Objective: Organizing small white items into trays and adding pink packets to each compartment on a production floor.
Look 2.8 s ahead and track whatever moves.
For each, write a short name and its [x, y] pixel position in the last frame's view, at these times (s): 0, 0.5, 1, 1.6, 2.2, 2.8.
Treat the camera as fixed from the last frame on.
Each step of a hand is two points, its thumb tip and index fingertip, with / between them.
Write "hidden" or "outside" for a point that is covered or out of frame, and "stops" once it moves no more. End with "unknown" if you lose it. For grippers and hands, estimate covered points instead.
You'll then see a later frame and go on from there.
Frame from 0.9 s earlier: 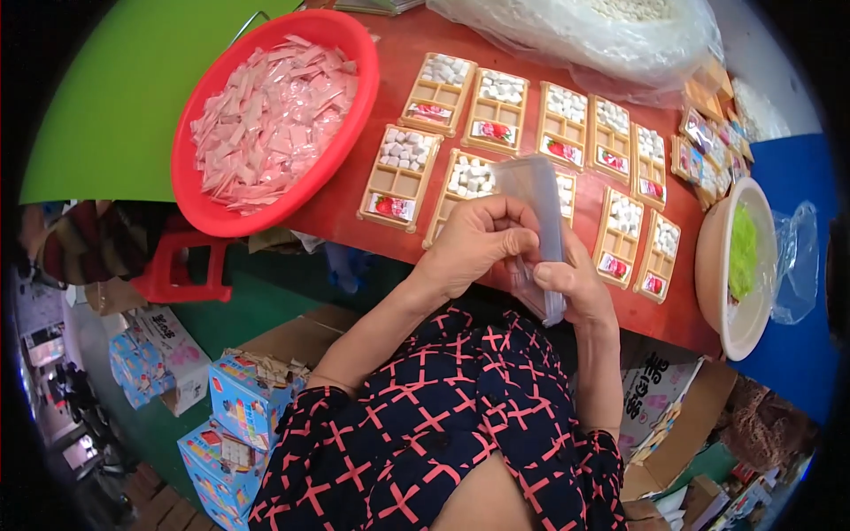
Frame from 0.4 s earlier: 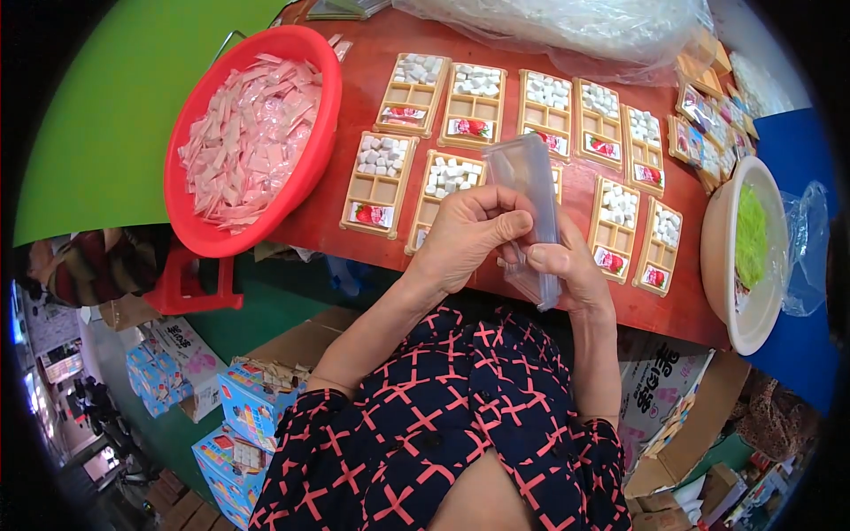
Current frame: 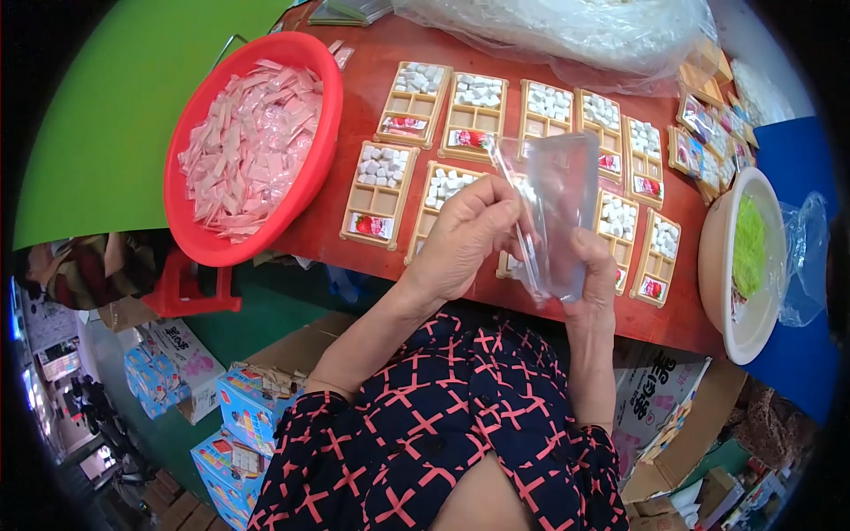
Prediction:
stack of clear plastic lids: [564, 212] [528, 212] [555, 225] [587, 236] [593, 245] [586, 234]
single clear plastic lid: [521, 219] [432, 210] [384, 193] [373, 189] [391, 196] [378, 192]
left hand: [515, 202]/[521, 212] [399, 204]/[397, 189] [388, 206]/[365, 180] [382, 207]/[354, 178] [404, 203]/[402, 166] [406, 212]/[382, 163]
right hand: [571, 238]/[537, 199] [504, 242]/[529, 185] [544, 248]/[544, 210] [578, 268]/[579, 222] [584, 273]/[581, 232] [579, 265]/[575, 222]

